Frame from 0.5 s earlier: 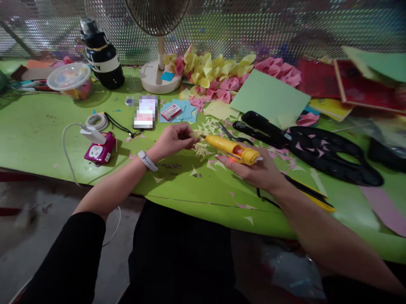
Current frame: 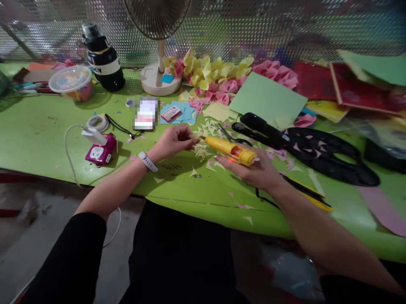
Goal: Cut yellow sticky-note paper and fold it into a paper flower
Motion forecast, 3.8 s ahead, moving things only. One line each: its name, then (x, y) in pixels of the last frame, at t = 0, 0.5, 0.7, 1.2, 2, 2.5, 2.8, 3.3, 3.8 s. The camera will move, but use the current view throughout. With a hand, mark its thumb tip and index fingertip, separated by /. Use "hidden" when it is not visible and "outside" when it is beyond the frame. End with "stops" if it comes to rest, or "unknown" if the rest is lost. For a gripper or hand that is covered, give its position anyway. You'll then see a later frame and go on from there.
yellow hot glue gun: (236, 152) (347, 147) (344, 160) (346, 169) stops
right hand: (216, 162)/(231, 163) (308, 155)/(351, 155) (322, 170)/(356, 165) (211, 158)/(205, 158) (203, 154)/(202, 157) (204, 156)/(204, 158) (204, 156)/(203, 158) (204, 156)/(203, 157) (205, 155)/(203, 154)

